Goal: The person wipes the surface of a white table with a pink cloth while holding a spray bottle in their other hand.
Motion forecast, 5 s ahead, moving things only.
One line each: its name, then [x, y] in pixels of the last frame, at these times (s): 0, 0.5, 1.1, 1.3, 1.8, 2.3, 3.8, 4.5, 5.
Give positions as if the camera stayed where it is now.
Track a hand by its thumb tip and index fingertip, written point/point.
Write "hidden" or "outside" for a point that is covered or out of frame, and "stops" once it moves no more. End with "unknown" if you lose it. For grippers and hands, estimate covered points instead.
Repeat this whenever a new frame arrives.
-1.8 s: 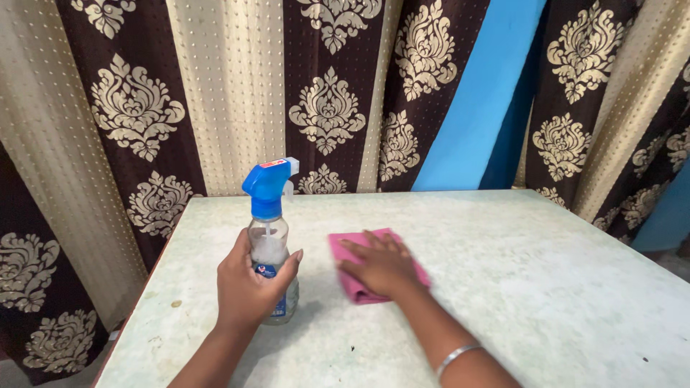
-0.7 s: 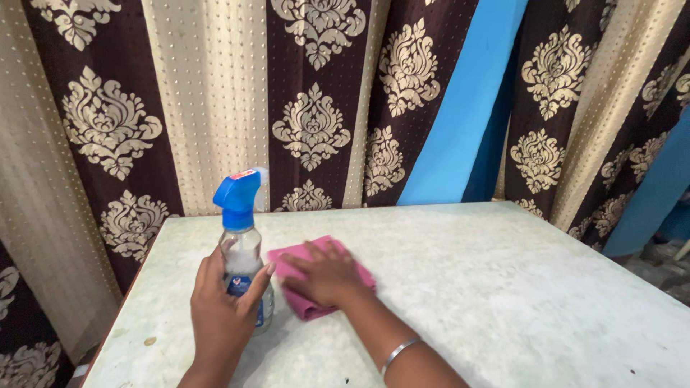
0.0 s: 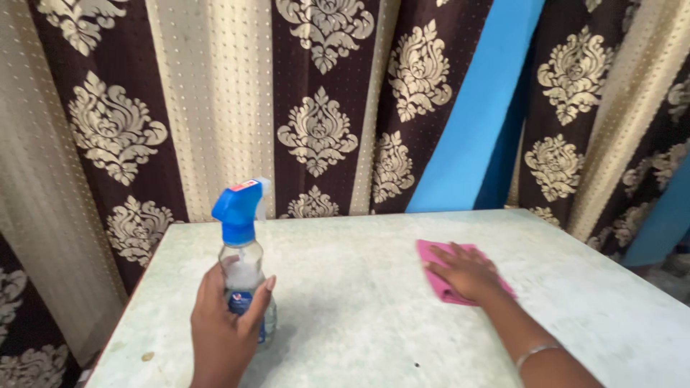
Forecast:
clear spray bottle with blue top: [244, 267] [247, 264] [242, 266] [243, 267] [246, 261] [246, 262] [239, 263] [232, 258] [233, 252]
folded pink cloth: [464, 273] [386, 252] [322, 258] [369, 249] [433, 256] [328, 291] [304, 291] [473, 271] [376, 256]
left hand: [268, 281]/[236, 260] [272, 277]/[242, 257] [270, 281]/[237, 261] [270, 280]/[238, 261] [271, 276]/[238, 256] [270, 275]/[231, 253] [264, 275]/[233, 261] [258, 270]/[225, 256] [260, 263]/[218, 246]
right hand: [426, 268]/[431, 245] [349, 248]/[357, 228] [287, 261]/[291, 237] [337, 248]/[341, 227] [397, 252]/[405, 232] [284, 293]/[295, 264] [264, 299]/[263, 268] [435, 265]/[442, 243] [338, 252]/[346, 231]

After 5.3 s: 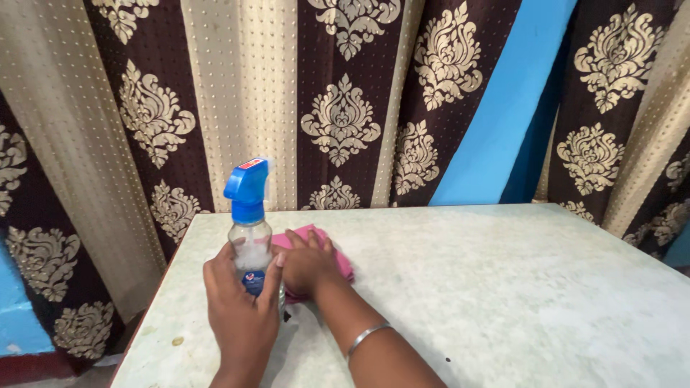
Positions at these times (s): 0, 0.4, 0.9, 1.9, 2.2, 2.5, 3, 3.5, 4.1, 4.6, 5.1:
clear spray bottle with blue top: [252, 246] [250, 248] [251, 246] [239, 244] [244, 240] [247, 239] [246, 240] [262, 239] [322, 213] [327, 216] [329, 214]
folded pink cloth: [309, 263] [401, 247] [488, 254] [365, 233] [439, 232] [437, 235] [342, 267] [483, 273] [397, 265] [518, 266] [476, 255]
left hand: [279, 261]/[235, 242] [278, 263]/[234, 246] [278, 260]/[233, 246] [268, 261]/[225, 247] [270, 258]/[229, 244] [272, 256]/[231, 240] [271, 257]/[229, 243] [285, 248]/[251, 243] [342, 219]/[308, 217] [352, 200]/[328, 190] [349, 202]/[327, 190]
right hand: [272, 265]/[270, 243] [367, 241]/[373, 223] [449, 248]/[458, 229] [336, 229]/[344, 213] [408, 225]/[421, 213] [405, 230]/[417, 214] [301, 270]/[324, 242] [447, 273]/[457, 249] [360, 270]/[358, 246] [487, 272]/[479, 251] [441, 253]/[441, 232]

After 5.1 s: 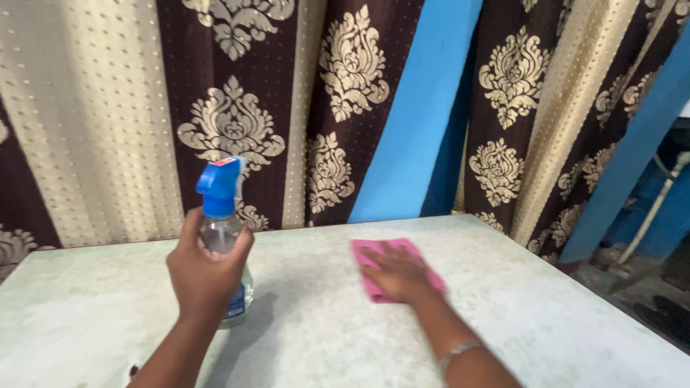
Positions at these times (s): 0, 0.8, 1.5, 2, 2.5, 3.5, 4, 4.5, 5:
clear spray bottle with blue top: [223, 244] [216, 247] [226, 244] [228, 244] [244, 239] [246, 256] [220, 286] [226, 256] [218, 245]
folded pink cloth: [396, 269] [377, 249] [301, 277] [372, 267] [381, 272] [422, 290] [425, 289] [426, 289] [414, 276]
left hand: [248, 228]/[221, 214] [242, 231]/[217, 220] [248, 228]/[223, 224] [251, 228]/[226, 222] [273, 221]/[243, 221] [284, 200]/[272, 206] [317, 260]/[286, 268] [282, 200]/[251, 208] [235, 184]/[224, 194]
right hand: [361, 271]/[363, 248] [347, 248]/[349, 231] [264, 283]/[263, 261] [340, 267]/[339, 246] [347, 274]/[346, 252] [392, 289]/[392, 263] [392, 287]/[393, 262] [387, 289]/[394, 263] [395, 257]/[397, 245]

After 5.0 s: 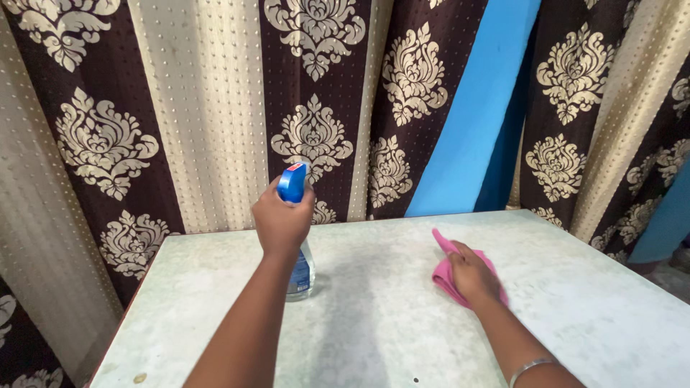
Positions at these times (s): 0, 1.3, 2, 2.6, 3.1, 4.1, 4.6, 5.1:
clear spray bottle with blue top: [295, 234] [291, 225] [291, 225] [287, 224] [293, 222] stops
folded pink cloth: [467, 272] [447, 250] [341, 254] [443, 240] [428, 244] [476, 258] [479, 262] [369, 287]
left hand: [309, 182]/[299, 192] [302, 186]/[291, 179] [301, 188]/[290, 185] [298, 186]/[289, 185] [303, 186]/[294, 184] stops
right hand: [447, 253]/[449, 242] [417, 247]/[419, 230] [310, 258]/[303, 244] [419, 237]/[416, 224] [400, 240]/[399, 225] [447, 254]/[444, 237] [448, 259]/[446, 242] [335, 292]/[331, 267]

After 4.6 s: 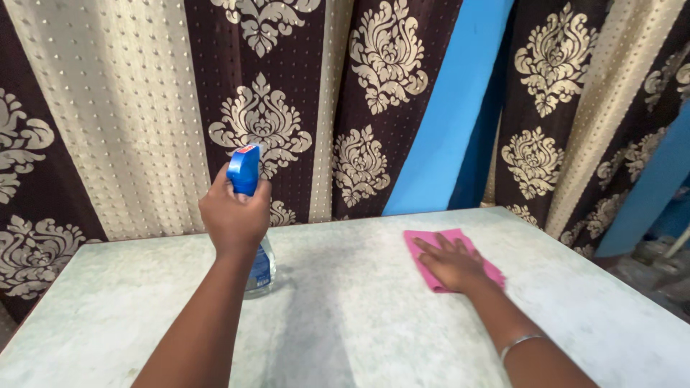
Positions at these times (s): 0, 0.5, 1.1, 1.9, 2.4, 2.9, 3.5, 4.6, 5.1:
folded pink cloth: [451, 260] [333, 293] [441, 266] [380, 277] [343, 271] [470, 260] [325, 262] [415, 239] [309, 279]
right hand: [419, 257]/[417, 239] [294, 301]/[291, 271] [406, 264]/[409, 244] [342, 279]/[340, 257] [307, 275]/[305, 253] [435, 253]/[439, 234] [291, 263]/[293, 250] [387, 235]/[387, 219] [270, 285]/[269, 261]

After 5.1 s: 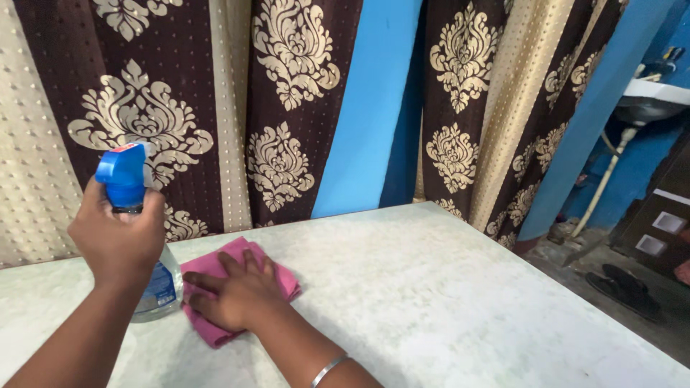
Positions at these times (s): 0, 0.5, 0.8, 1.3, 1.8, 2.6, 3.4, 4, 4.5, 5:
clear spray bottle with blue top: [141, 233] [141, 232] [147, 231] [93, 240] [6, 255] [4, 255] [14, 252] outside outside [11, 249]
folded pink cloth: [235, 289] [368, 252] [415, 249] [372, 259] [174, 296] [362, 245] [179, 275] [270, 247] [337, 235] [239, 271]
left hand: [150, 191]/[135, 187] [152, 189]/[136, 182] [157, 188]/[137, 176] [104, 192]/[78, 184] [9, 202]/outside [9, 203]/outside [19, 199]/outside [4, 204]/outside [5, 199]/outside [16, 200]/outside
right hand: [185, 301]/[187, 274] [337, 249]/[338, 232] [385, 246]/[388, 228] [336, 256]/[339, 237] [114, 309]/[127, 276] [325, 244]/[341, 216] [123, 284]/[129, 257] [231, 251]/[234, 228] [306, 235]/[308, 215] [191, 277]/[199, 251]

